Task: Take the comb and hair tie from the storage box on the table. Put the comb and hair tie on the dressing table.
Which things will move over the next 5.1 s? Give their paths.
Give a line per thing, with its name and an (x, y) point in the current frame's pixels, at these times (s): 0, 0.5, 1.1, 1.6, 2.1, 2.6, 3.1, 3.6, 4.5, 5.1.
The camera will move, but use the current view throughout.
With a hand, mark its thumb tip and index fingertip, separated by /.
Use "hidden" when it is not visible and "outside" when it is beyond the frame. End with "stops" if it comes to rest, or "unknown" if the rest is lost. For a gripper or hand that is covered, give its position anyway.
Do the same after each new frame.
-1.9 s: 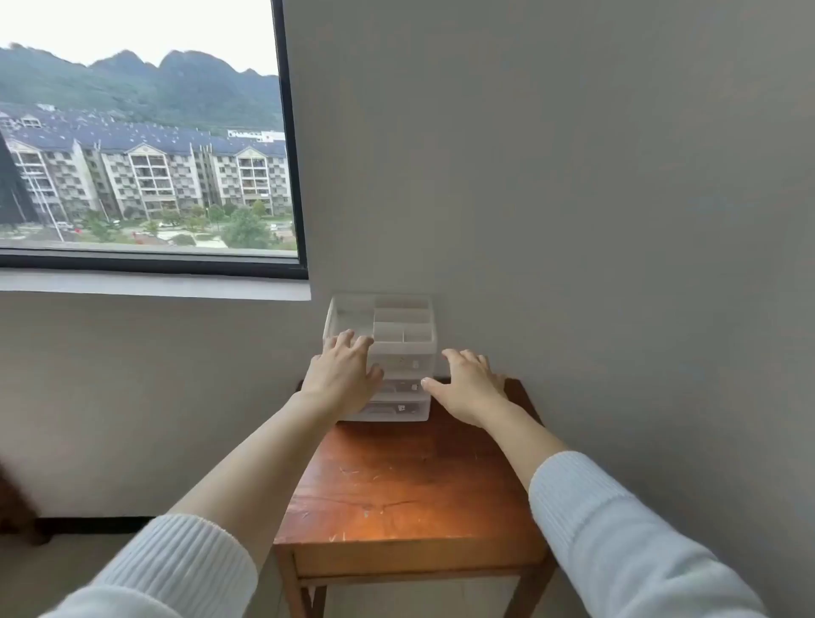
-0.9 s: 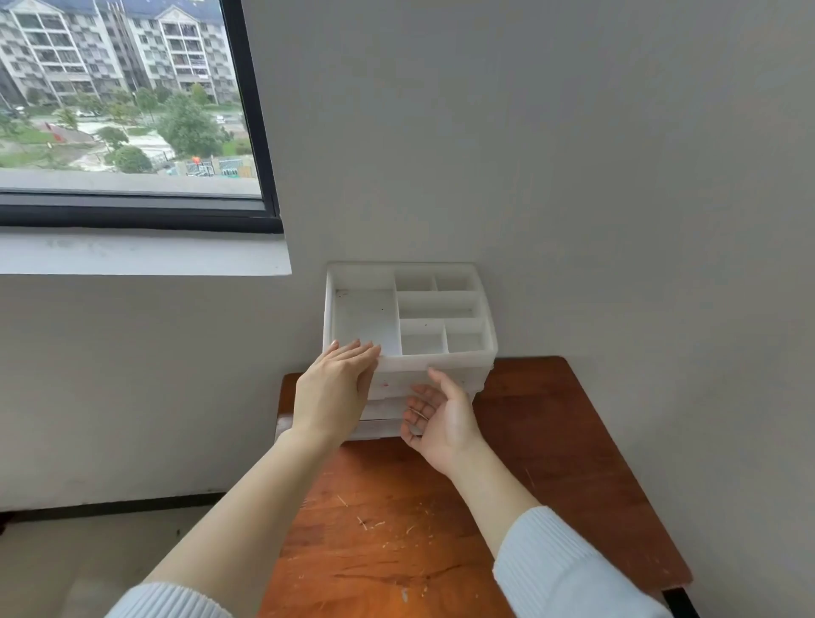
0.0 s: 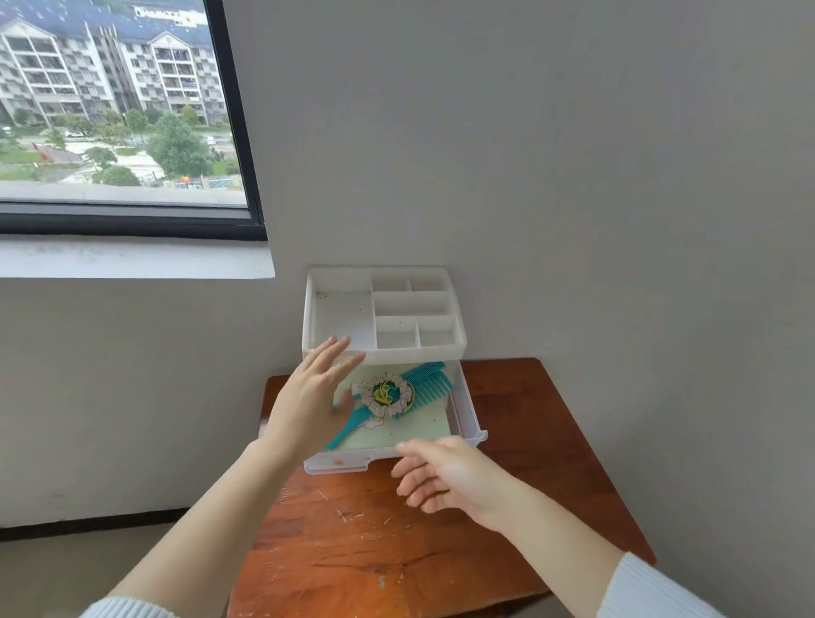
teal wide-tooth comb: (395, 399) (395, 395) (387, 405) (378, 389) (285, 518) hidden hidden hidden hidden hidden
beige and yellow hair ties: (387, 394) (379, 393) (415, 383) (431, 364) (367, 433) hidden hidden hidden hidden hidden
left hand: (350, 390)/(362, 354) (355, 414)/(361, 388) (370, 411)/(363, 395) (356, 391)/(355, 398) (248, 528)/(256, 575) unknown
right hand: (399, 443)/(391, 471) (375, 409)/(387, 385) (421, 382)/(428, 384) (436, 362)/(443, 365) (370, 429)/(385, 431) unknown

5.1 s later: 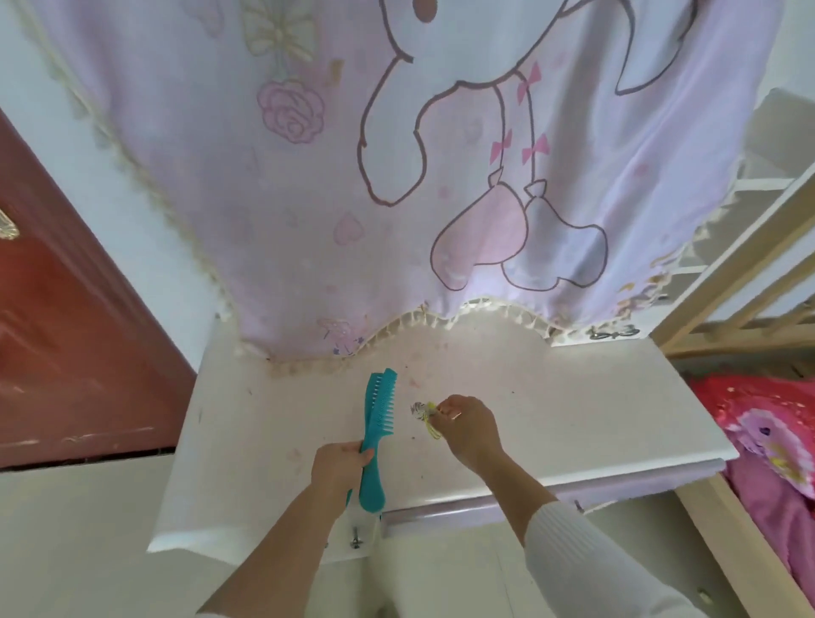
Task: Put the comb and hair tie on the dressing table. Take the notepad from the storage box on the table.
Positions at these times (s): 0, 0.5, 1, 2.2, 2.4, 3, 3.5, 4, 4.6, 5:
thin teal tail comb: (369, 414) (354, 421) (352, 425) hidden hidden hidden hidden hidden hidden hidden
left hand: (372, 454)/(369, 446) (359, 443)/(354, 434) (352, 440)/(345, 432) unknown
right hand: (432, 413)/(435, 416) (419, 430)/(418, 419) (423, 437)/(429, 412) unknown

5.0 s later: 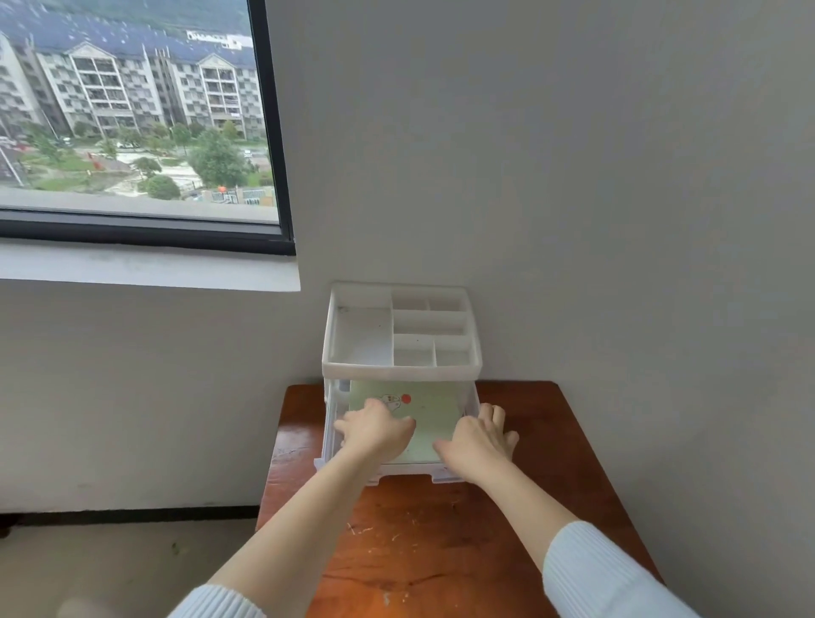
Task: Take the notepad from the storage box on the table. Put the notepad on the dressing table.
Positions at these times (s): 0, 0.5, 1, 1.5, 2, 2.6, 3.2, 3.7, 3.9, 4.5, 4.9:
clear plastic drawer: (405, 446) (405, 446) (405, 446) (405, 446) (339, 395) (384, 394) hidden hidden hidden hidden hidden
light green notepad: (405, 418) (414, 419) (399, 411) (429, 467) (418, 415) (388, 451) hidden hidden hidden hidden hidden
left hand: (402, 419)/(373, 416) (368, 410)/(369, 398) (351, 406)/(341, 391) (366, 478)/(366, 473) (368, 421)/(369, 421) (333, 474)/(329, 470) unknown
right hand: (440, 435)/(458, 432) (439, 436)/(457, 433) (452, 413)/(459, 440) (481, 487)/(475, 485) (463, 421)/(453, 415) (435, 432)/(423, 431) outside unknown

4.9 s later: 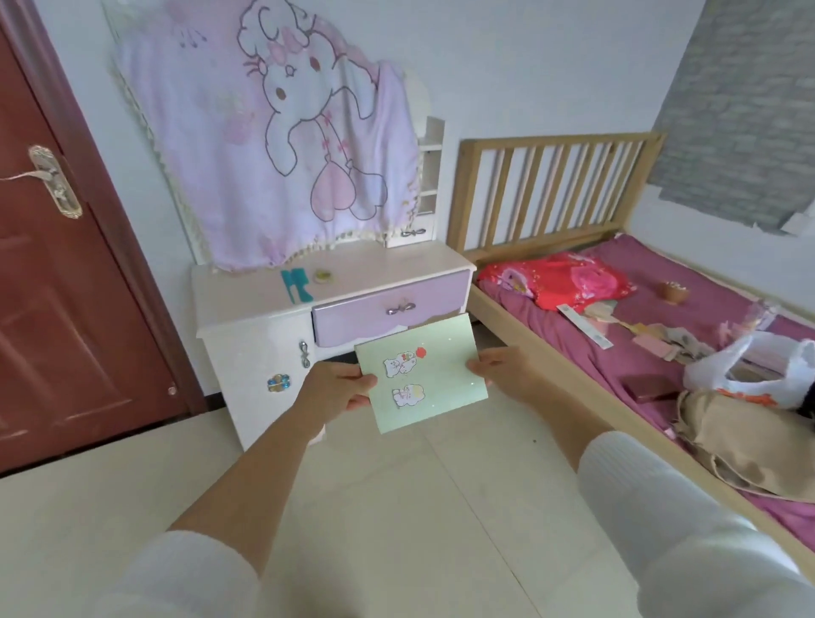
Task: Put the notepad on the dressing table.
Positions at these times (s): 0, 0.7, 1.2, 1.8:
light green notepad: (422, 372) (366, 240) (367, 258) (366, 267)
left hand: (373, 382)/(379, 376) (352, 256)/(352, 261) (361, 269)/(359, 273) (360, 276)/(353, 283)
right hand: (467, 363)/(468, 371) (378, 254)/(376, 254) (380, 257)/(378, 258) (381, 266)/(381, 269)

